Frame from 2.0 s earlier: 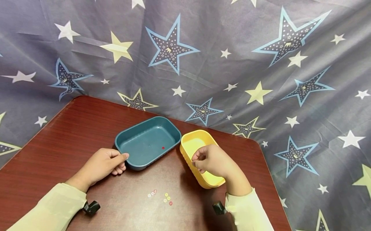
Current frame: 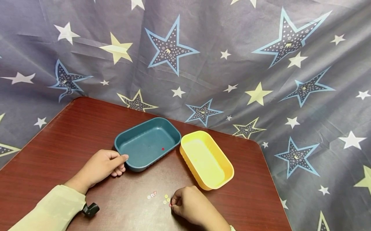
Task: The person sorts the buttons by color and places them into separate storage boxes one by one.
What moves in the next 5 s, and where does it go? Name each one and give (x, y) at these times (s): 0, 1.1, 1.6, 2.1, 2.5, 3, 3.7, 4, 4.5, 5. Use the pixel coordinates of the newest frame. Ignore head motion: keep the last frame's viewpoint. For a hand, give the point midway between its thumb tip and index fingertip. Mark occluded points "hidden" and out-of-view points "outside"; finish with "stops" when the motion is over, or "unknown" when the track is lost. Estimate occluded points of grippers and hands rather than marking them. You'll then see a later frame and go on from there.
small red button: (170, 205) hidden hidden hidden hidden hidden hidden (168, 193) (175, 179) (178, 160)
right hand: (170, 206) (167, 207) (166, 207) (168, 208) (170, 206) (167, 203) (167, 200) (168, 193) (173, 179) (176, 160)

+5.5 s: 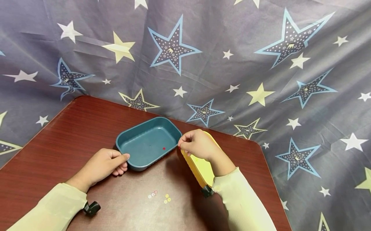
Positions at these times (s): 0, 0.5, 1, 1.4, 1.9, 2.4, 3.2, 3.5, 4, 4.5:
small red button: (179, 146) (174, 139) (170, 137) (168, 137) hidden hidden (172, 145) stops
right hand: (176, 146) (170, 139) (167, 136) (165, 136) (166, 138) (168, 150) (166, 183) (165, 194) stops

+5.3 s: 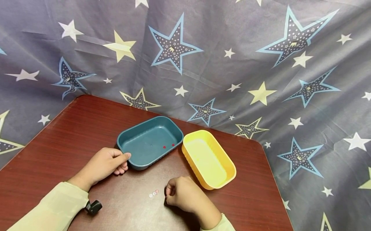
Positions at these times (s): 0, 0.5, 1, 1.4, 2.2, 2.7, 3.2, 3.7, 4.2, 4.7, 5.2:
small yellow button: hidden hidden (170, 189) (175, 186) (189, 171) (194, 162) (197, 155) (199, 150) (201, 149) (201, 149) hidden
right hand: (165, 197) (165, 196) (170, 191) (174, 187) (187, 170) (191, 163) (194, 156) (196, 151) (198, 151) stops

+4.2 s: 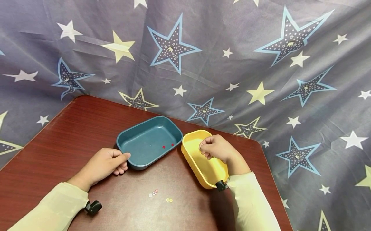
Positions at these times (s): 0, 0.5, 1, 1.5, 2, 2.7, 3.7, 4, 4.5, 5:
right hand: (198, 151) (198, 150) (199, 150) (197, 151) (193, 165) (180, 188) (169, 199) stops

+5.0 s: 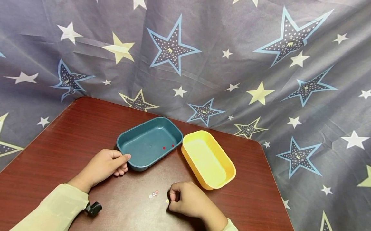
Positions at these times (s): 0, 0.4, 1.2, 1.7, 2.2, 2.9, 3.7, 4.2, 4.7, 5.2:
small yellow button: hidden hidden (170, 199) (173, 196) (176, 190) (184, 181) (193, 165) (199, 158) (203, 154) (203, 152)
right hand: (170, 201) (170, 199) (169, 198) (171, 194) (176, 189) (183, 178) (190, 164) (197, 158) (200, 153) (200, 152)

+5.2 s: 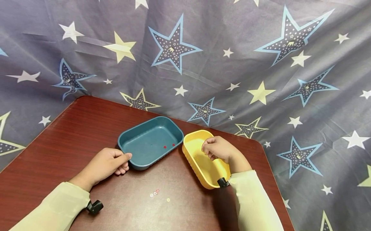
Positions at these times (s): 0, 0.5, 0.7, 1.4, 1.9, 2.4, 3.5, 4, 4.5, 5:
right hand: (201, 151) (199, 153) (199, 153) (198, 153) (198, 155) (195, 165) (169, 198) (166, 199) stops

